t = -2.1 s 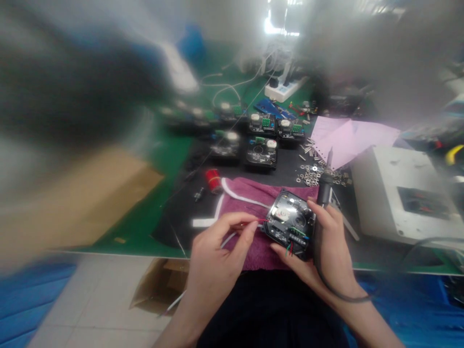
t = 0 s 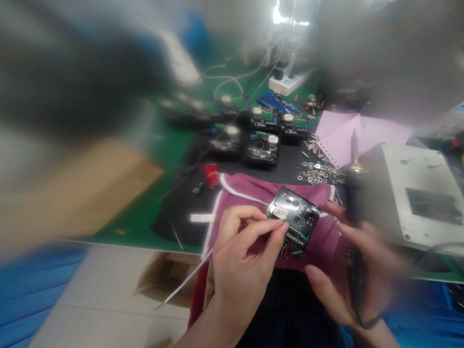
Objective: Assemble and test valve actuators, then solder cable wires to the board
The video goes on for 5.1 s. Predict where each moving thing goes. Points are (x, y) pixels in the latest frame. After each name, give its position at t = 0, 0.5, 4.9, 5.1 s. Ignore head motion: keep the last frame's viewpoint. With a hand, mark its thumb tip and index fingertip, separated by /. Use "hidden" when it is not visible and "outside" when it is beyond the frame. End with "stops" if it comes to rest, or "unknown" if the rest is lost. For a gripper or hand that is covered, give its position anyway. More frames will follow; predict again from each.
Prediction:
black soldering iron: (355, 198) (327, 212) (362, 215) (339, 201)
right hand: (302, 263)/(334, 227) (289, 271)/(304, 249) (339, 274)/(358, 241) (297, 250)/(328, 213)

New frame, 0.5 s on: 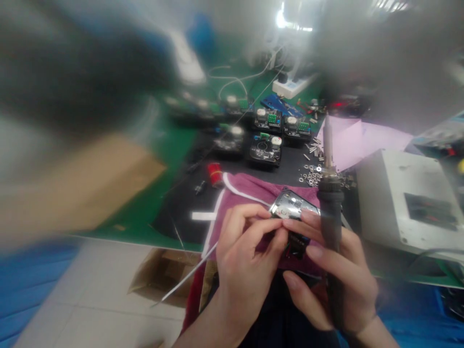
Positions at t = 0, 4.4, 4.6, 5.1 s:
black soldering iron: (331, 213) (364, 217) (342, 203) (331, 204)
right hand: (290, 270)/(309, 248) (340, 274)/(359, 242) (298, 250)/(331, 214) (296, 250)/(322, 214)

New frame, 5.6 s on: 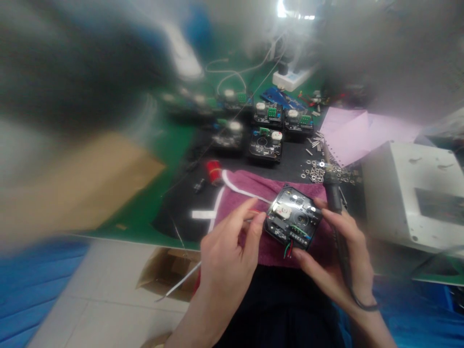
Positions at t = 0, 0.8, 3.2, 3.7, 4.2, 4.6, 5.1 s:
left hand: (259, 219)/(258, 203) (275, 223)/(282, 220) (274, 217)/(274, 230) (273, 216)/(274, 230) (273, 216)/(274, 229) (272, 218)/(273, 218) (277, 219)/(273, 217)

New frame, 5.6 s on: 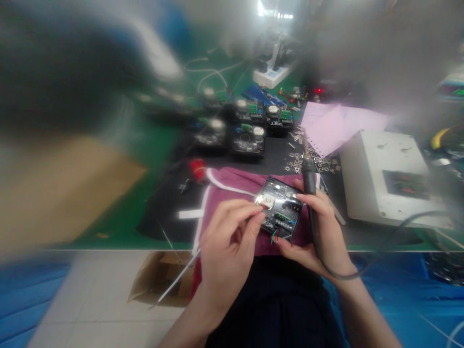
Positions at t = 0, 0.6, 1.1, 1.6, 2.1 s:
left hand: (257, 217)/(261, 212) (267, 243)/(276, 238) (275, 248)/(288, 235) (274, 236)/(288, 229) (279, 227)/(286, 228)

